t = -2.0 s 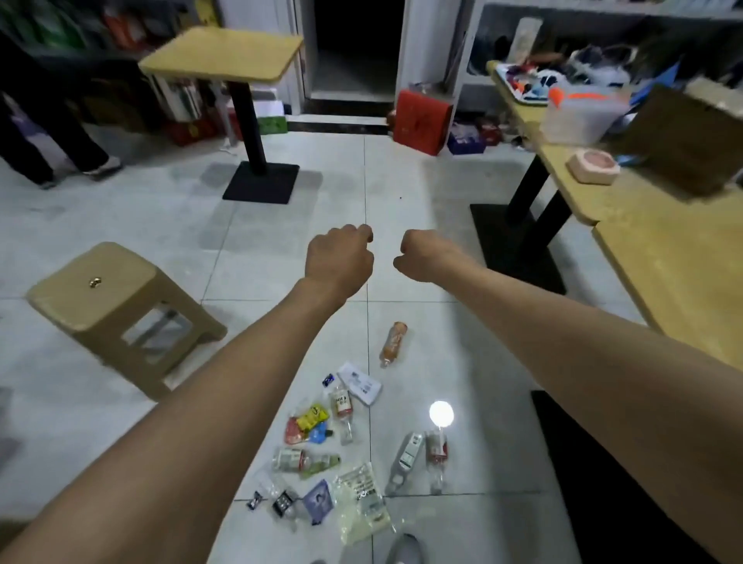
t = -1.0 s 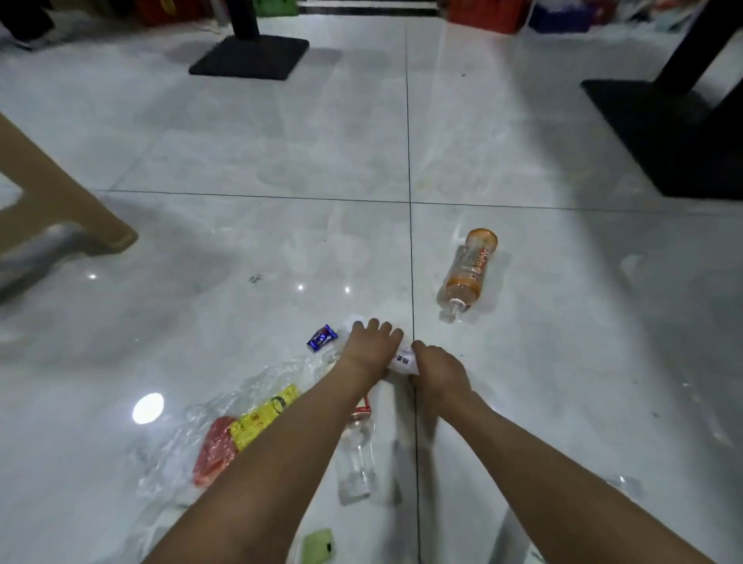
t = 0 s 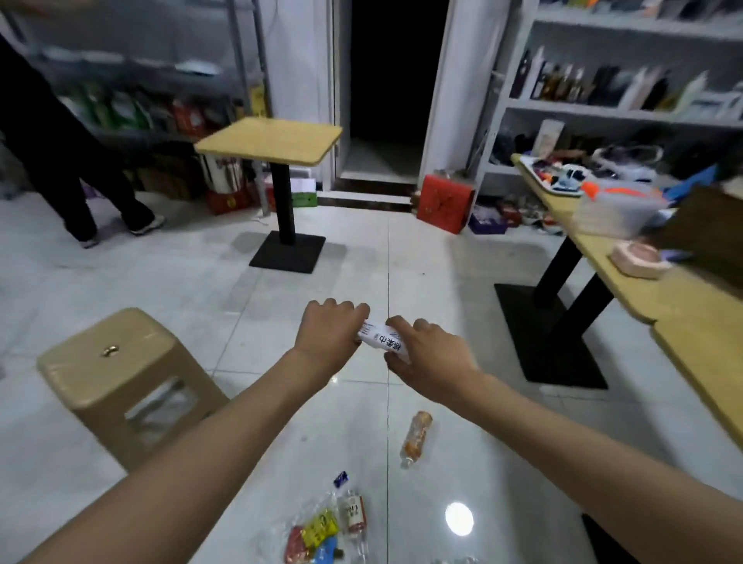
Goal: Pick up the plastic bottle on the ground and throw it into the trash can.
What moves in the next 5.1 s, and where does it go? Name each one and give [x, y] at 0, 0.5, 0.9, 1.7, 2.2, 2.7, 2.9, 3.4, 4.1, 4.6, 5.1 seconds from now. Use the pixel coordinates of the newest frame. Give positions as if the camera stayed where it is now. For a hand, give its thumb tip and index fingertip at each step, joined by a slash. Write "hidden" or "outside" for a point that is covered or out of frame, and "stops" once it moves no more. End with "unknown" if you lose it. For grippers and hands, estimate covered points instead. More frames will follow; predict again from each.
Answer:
white tissue packet: [381, 337] [422, 36] hidden hidden hidden hidden hidden outside outside hidden hidden
left hand: [348, 339]/[351, 325] outside unknown
right hand: [384, 348]/[389, 322] outside unknown

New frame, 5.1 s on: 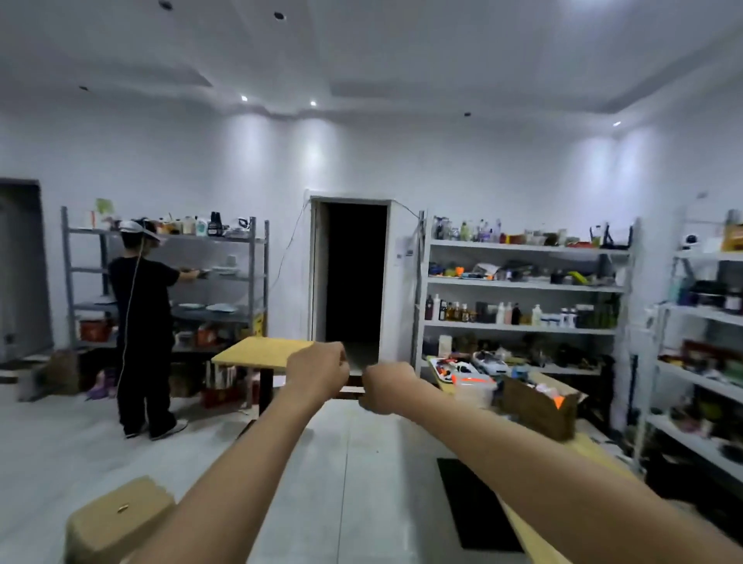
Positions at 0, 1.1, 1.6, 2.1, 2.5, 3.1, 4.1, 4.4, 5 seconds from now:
clear bottle with yellow, white and red label: outside outside outside outside outside outside [246, 440] [148, 457] outside
left hand: [343, 356]/[343, 358] [300, 527]/[305, 518] outside outside outside outside [231, 454]/[234, 424] [128, 473]/[130, 439] unknown
right hand: [366, 395]/[372, 392] [330, 540]/[332, 542] outside outside outside outside [240, 455]/[249, 420] [148, 474]/[154, 436] outside

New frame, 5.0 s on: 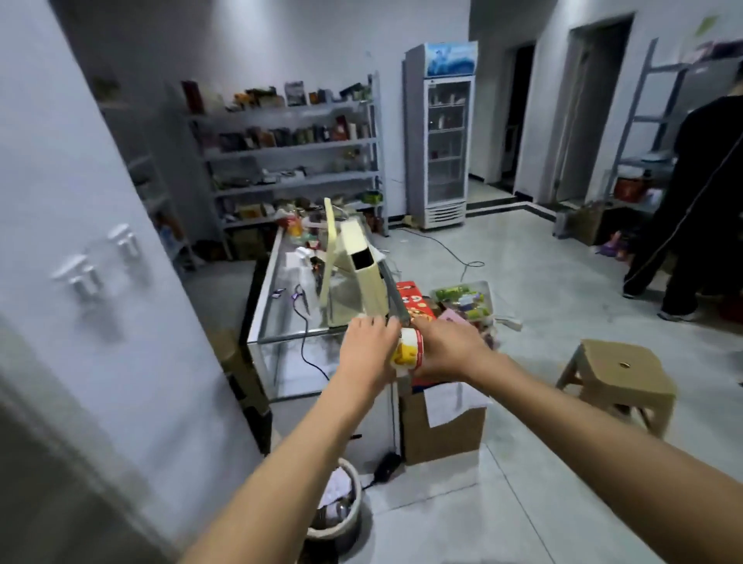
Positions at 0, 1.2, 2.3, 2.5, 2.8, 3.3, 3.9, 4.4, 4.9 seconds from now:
clear bottle with yellow, white and red label: [409, 348] [289, 380] [321, 491] stops
left hand: [389, 365]/[389, 330] [258, 387]/[256, 363] [298, 431]/[299, 427] [289, 402]/[290, 400] [281, 339]/[284, 341] [334, 197]/[342, 202] unknown
right hand: [408, 374]/[410, 334] [274, 371]/[276, 348] [309, 440]/[307, 439] [302, 404]/[299, 406] [290, 351]/[289, 355] [346, 223]/[345, 228] unknown

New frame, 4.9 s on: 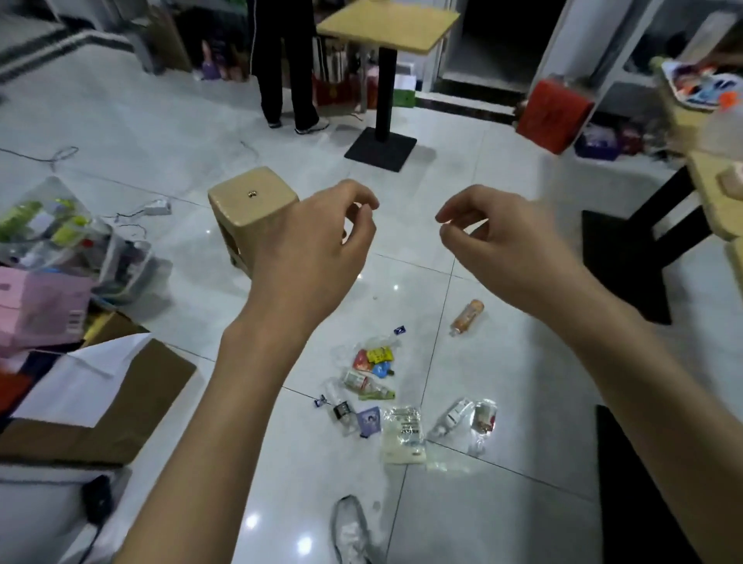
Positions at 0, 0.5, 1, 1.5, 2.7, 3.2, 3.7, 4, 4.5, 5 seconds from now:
clear bottle with red-edged white label: [362, 384] [362, 384] [363, 383] [361, 369] [212, 167] outside outside outside outside outside
left hand: [367, 202]/[379, 199] [360, 322]/[363, 318] [363, 396]/[367, 366] [356, 379]/[355, 361] [187, 188]/[141, 100] outside unknown
right hand: [445, 220]/[437, 215] [389, 330]/[389, 325] [365, 391]/[371, 368] [371, 377]/[373, 367] [184, 183]/[193, 105] outside unknown

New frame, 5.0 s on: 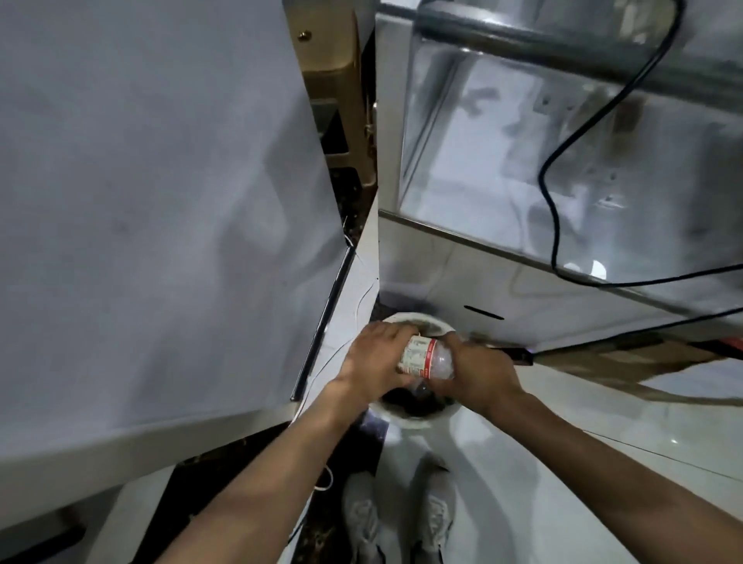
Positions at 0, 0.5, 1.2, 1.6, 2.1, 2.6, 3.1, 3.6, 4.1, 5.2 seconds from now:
clear bottle with red-edged white label: [425, 357] [401, 394] [401, 394] [401, 394] hidden hidden hidden hidden hidden hidden
left hand: [418, 383]/[415, 333] [407, 368]/[414, 331] [406, 231]/[405, 225] unknown
right hand: [425, 377]/[443, 330] [414, 379]/[421, 353] [454, 294]/[477, 280] unknown

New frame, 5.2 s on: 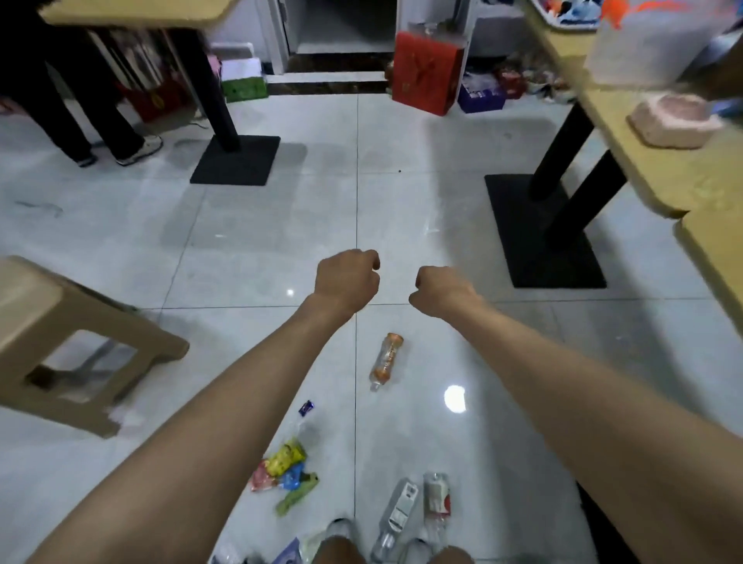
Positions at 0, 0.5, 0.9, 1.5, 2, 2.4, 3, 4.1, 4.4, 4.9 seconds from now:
orange-labeled plastic bottle: [387, 359] [388, 354] [391, 349] [380, 332] [360, 196] outside hidden hidden hidden hidden
left hand: [364, 268]/[372, 260] [388, 373]/[379, 359] [391, 371]/[379, 350] [363, 349]/[370, 323] [315, 212]/[328, 156] unknown
right hand: [424, 294]/[423, 287] [401, 378]/[396, 355] [408, 375]/[402, 349] [392, 343]/[388, 317] [388, 199]/[383, 148] unknown

